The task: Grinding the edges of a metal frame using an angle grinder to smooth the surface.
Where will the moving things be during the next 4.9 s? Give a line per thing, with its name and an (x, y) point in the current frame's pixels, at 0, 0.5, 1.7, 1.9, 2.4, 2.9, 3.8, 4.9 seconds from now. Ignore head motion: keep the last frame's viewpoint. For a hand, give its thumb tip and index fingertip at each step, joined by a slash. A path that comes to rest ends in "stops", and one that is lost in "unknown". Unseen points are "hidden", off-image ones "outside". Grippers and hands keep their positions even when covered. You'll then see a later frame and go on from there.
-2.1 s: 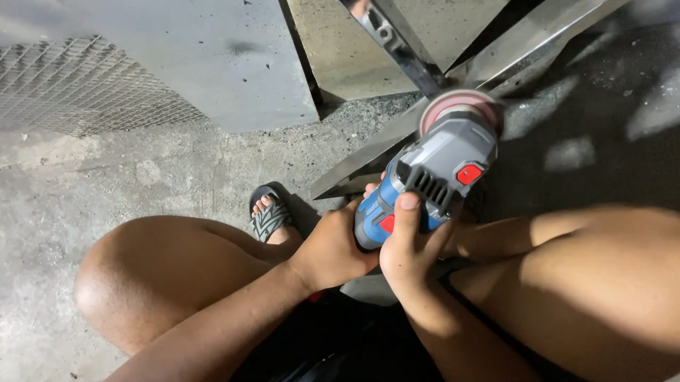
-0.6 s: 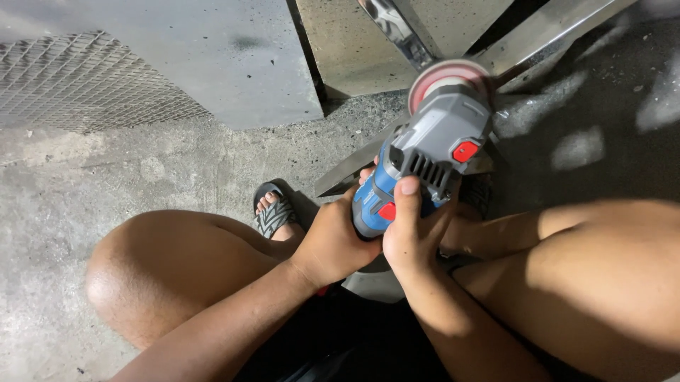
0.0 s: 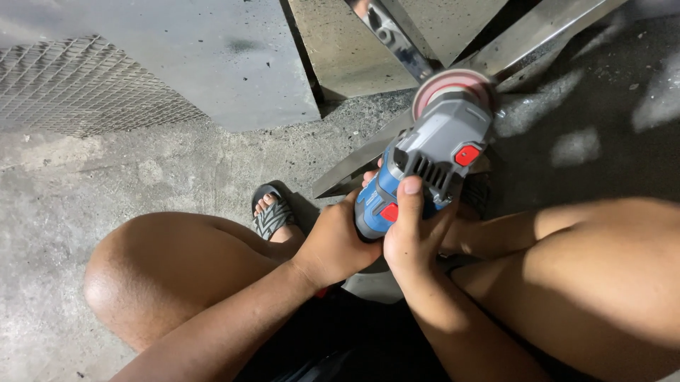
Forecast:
blue and gray angle grinder: (428, 156) (416, 149) (427, 157) (422, 153) (418, 152) (435, 166) (431, 159) (432, 170)
left hand: (387, 242)/(372, 194) (383, 238)/(367, 188) (390, 241)/(373, 197) (387, 241)/(370, 191) (382, 241)/(367, 191) (390, 246)/(379, 201) (393, 245)/(374, 202) (391, 253)/(381, 205)
right hand: (403, 175)/(410, 154) (396, 171)/(407, 146) (407, 176)/(405, 156) (397, 173)/(399, 153) (392, 170)/(391, 150) (423, 183)/(396, 170) (419, 178)/(418, 161) (431, 192)/(409, 170)

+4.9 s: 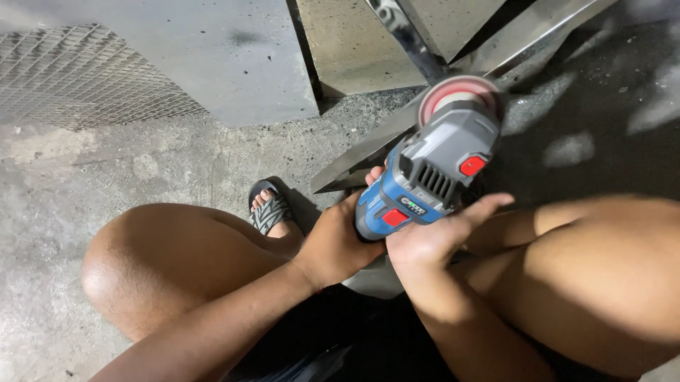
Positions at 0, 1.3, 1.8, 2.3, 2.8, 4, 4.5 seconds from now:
blue and gray angle grinder: (432, 162) (433, 174) (431, 170) (434, 172) (432, 158) (414, 144) (418, 145)
left hand: (391, 244)/(381, 198) (393, 255)/(379, 216) (390, 255)/(375, 218) (391, 253)/(380, 221) (399, 246)/(380, 211) (388, 236)/(372, 200) (390, 239)/(372, 198)
right hand: (431, 183)/(409, 163) (450, 192)/(415, 153) (453, 194)/(413, 148) (386, 200)/(401, 177) (389, 185)/(421, 166) (382, 174)/(413, 152) (386, 172)/(415, 151)

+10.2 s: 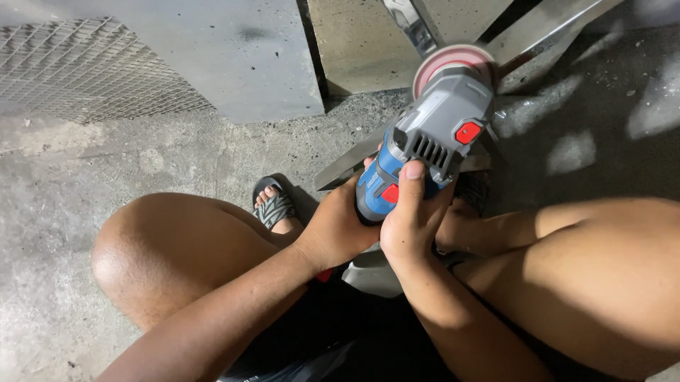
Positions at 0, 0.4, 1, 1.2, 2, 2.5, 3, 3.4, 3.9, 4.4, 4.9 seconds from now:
blue and gray angle grinder: (429, 134) (426, 131) (429, 135) (430, 136) (437, 144) (428, 138) (430, 136) (434, 141) (438, 145) (431, 136) (429, 133)
right hand: (407, 163)/(427, 140) (408, 163)/(427, 140) (412, 166)/(427, 143) (414, 165)/(428, 142) (423, 167)/(440, 147) (404, 161)/(434, 141) (407, 162)/(434, 141) (413, 164)/(437, 142) (421, 167)/(440, 146) (403, 159)/(441, 138) (396, 157)/(442, 137)

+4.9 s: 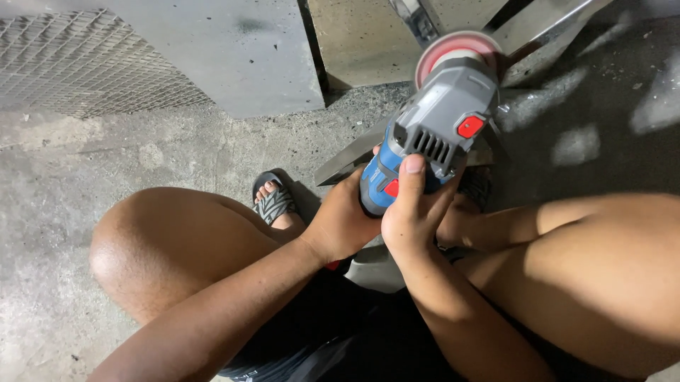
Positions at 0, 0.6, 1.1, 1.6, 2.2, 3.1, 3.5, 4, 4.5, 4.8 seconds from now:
blue and gray angle grinder: (431, 126) (432, 142) (459, 154) (473, 160) (453, 156) (445, 150) (439, 146) (442, 148) (448, 151) (456, 152)
left hand: (401, 218)/(385, 181) (406, 228)/(387, 190) (417, 247)/(400, 189) (481, 279)/(456, 212) (467, 267)/(444, 210) (457, 261)/(438, 213) (454, 258)/(436, 211) (452, 256)/(435, 213) (451, 252)/(436, 212) (454, 249)/(436, 211)
right hand: (398, 151)/(445, 131) (394, 159)/(450, 140) (395, 180)/(475, 156) (423, 200)/(517, 160) (411, 196)/(491, 152) (400, 190)/(479, 144) (395, 188)/(474, 137) (397, 191)/(477, 140) (402, 192)/(478, 143) (408, 190)/(484, 145)

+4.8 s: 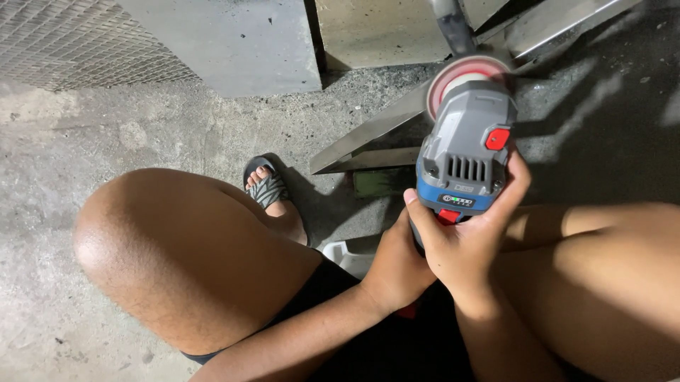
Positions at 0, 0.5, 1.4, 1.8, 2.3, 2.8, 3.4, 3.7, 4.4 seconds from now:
blue and gray angle grinder: (465, 151) (464, 147) (462, 149) (458, 145) (457, 142) (453, 137) (452, 133) (468, 143) (467, 154)
right hand: (413, 192)/(499, 148) (410, 191)/(499, 145) (411, 193)/(499, 145) (406, 192)/(495, 144) (404, 190)/(494, 140) (397, 188)/(487, 137) (392, 188)/(486, 132) (407, 189)/(500, 140) (413, 195)/(494, 152)

